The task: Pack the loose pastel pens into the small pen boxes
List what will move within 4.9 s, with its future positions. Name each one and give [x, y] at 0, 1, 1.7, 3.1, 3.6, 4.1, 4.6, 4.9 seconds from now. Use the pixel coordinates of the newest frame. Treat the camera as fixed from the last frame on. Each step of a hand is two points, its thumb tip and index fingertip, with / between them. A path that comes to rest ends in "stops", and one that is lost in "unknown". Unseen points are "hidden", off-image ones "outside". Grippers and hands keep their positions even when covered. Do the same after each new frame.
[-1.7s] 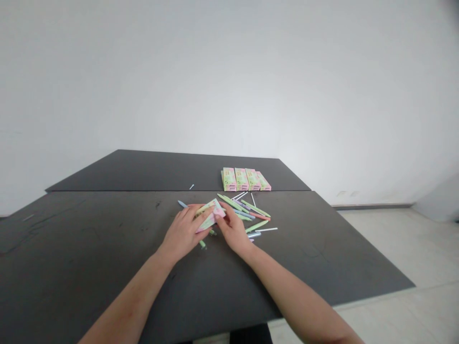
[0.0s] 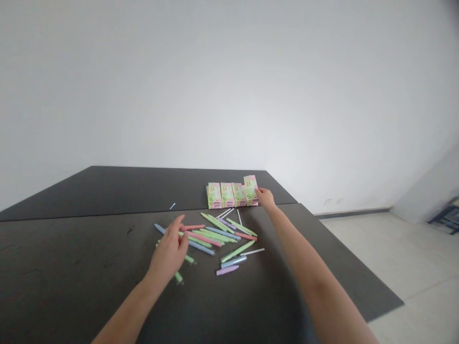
green and pink pen box: [214, 193] [214, 193] [213, 192] [176, 224] [185, 238] [187, 254] [193, 240] [194, 241]
left hand: [185, 232]/[183, 217] [175, 232]/[174, 217] [175, 234]/[174, 216] [182, 226]/[182, 219] [189, 231]/[191, 220] [191, 241]/[197, 232] [194, 259]/[189, 227] [195, 257]/[189, 229]

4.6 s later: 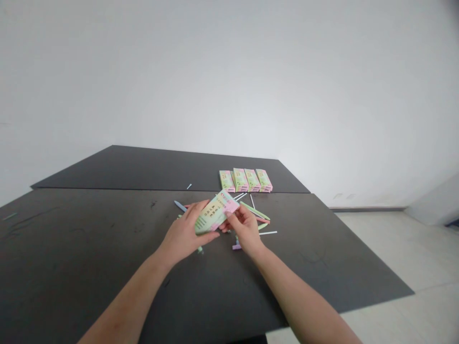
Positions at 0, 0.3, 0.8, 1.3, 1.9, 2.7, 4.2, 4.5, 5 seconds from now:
green and pink pen box: [214, 214] [215, 215] [215, 221] [212, 224] [208, 222] [208, 223] [206, 218] [207, 219] [210, 222]
left hand: [214, 231]/[209, 203] [215, 229]/[210, 205] [205, 229]/[213, 213] [213, 246]/[214, 210] [212, 239]/[209, 210] [211, 239]/[209, 210] [203, 227]/[209, 207] [200, 229]/[210, 209] [201, 231]/[212, 211]
right hand: [226, 212]/[227, 212] [221, 218]/[224, 213] [226, 224]/[223, 214] [229, 221]/[221, 212] [224, 225]/[218, 211] [224, 228]/[216, 212] [225, 217]/[218, 216] [224, 224]/[218, 221] [227, 228]/[222, 221]

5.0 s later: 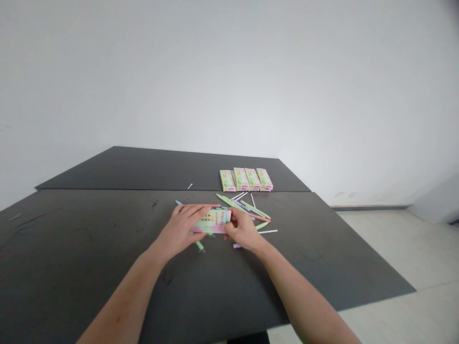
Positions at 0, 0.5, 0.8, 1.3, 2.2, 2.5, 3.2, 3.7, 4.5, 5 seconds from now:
green and pink pen box: [210, 221] [205, 217] [203, 215] [190, 202] [188, 201] [189, 203] [195, 208] [197, 211] [198, 212] [199, 214]
pink pen: hidden hidden hidden [219, 217] [219, 218] [230, 213] [233, 206] [235, 209] [235, 213] [235, 213]
left hand: [201, 230]/[212, 210] [202, 228]/[208, 207] [202, 227]/[204, 202] [189, 214]/[187, 194] [187, 211]/[184, 193] [189, 213]/[186, 194] [193, 217]/[194, 198] [195, 220]/[197, 200] [196, 222]/[198, 202] [196, 223]/[200, 203]
right hand: [227, 227]/[222, 220] [225, 220]/[223, 207] [229, 214]/[228, 198] [234, 209]/[232, 205] [223, 222]/[226, 223] [232, 216]/[232, 217] [239, 211]/[238, 210] [239, 212]/[237, 210] [237, 215]/[235, 214] [235, 216]/[231, 214]

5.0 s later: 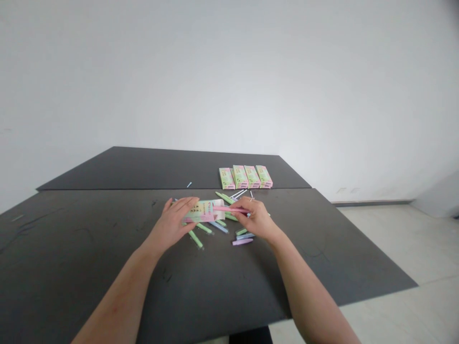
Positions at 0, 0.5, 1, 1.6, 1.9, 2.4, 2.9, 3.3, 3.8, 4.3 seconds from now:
pink pen: [233, 209] [234, 206] [233, 208] [230, 210] [227, 210] [224, 211] [221, 212] [221, 213] [221, 213] hidden
right hand: [234, 213]/[230, 211] [242, 208]/[239, 207] [242, 209]/[239, 208] [236, 211]/[233, 209] [232, 213]/[229, 212] [233, 214]/[230, 208] [226, 216]/[224, 212] [223, 217]/[221, 213] stops

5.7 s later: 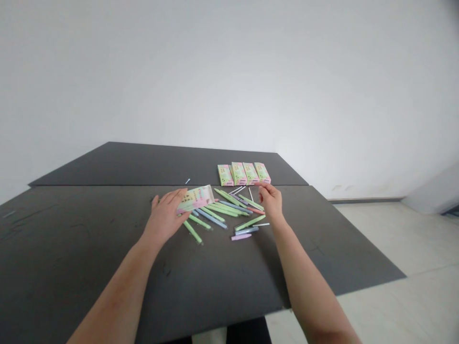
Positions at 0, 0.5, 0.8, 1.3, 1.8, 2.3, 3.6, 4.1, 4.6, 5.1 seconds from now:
green and pink pen box: [194, 199] [184, 195] [183, 193] [186, 193] [193, 200] [197, 204] [201, 210] stops
coral pink pen: hidden [209, 201] [204, 200] [214, 196] [235, 186] [229, 197] [224, 203] stops
left hand: [187, 209]/[188, 191] [181, 204]/[178, 187] [180, 204]/[176, 186] [182, 204]/[178, 186] [190, 209]/[191, 191] [193, 213]/[195, 194] [197, 219]/[203, 199] stops
right hand: [259, 188]/[254, 186] [226, 203]/[220, 202] [213, 199]/[211, 200] [216, 197]/[217, 198] [253, 191]/[249, 190] [246, 200]/[242, 198] [233, 206]/[228, 204] [235, 206]/[233, 201] [229, 207]/[226, 207] [230, 205]/[227, 206]

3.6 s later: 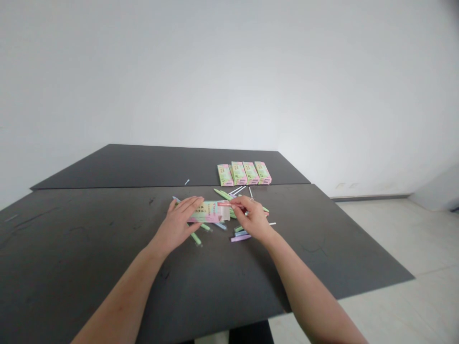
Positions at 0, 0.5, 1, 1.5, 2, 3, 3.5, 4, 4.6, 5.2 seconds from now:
right hand: [234, 207]/[229, 205] [236, 206]/[234, 201] [230, 207]/[228, 208] [231, 206]/[229, 207] [230, 207]/[225, 206] [229, 211]/[223, 206] [226, 213]/[219, 207] [233, 213]/[226, 202] [226, 217]/[224, 203] [226, 218]/[222, 205]

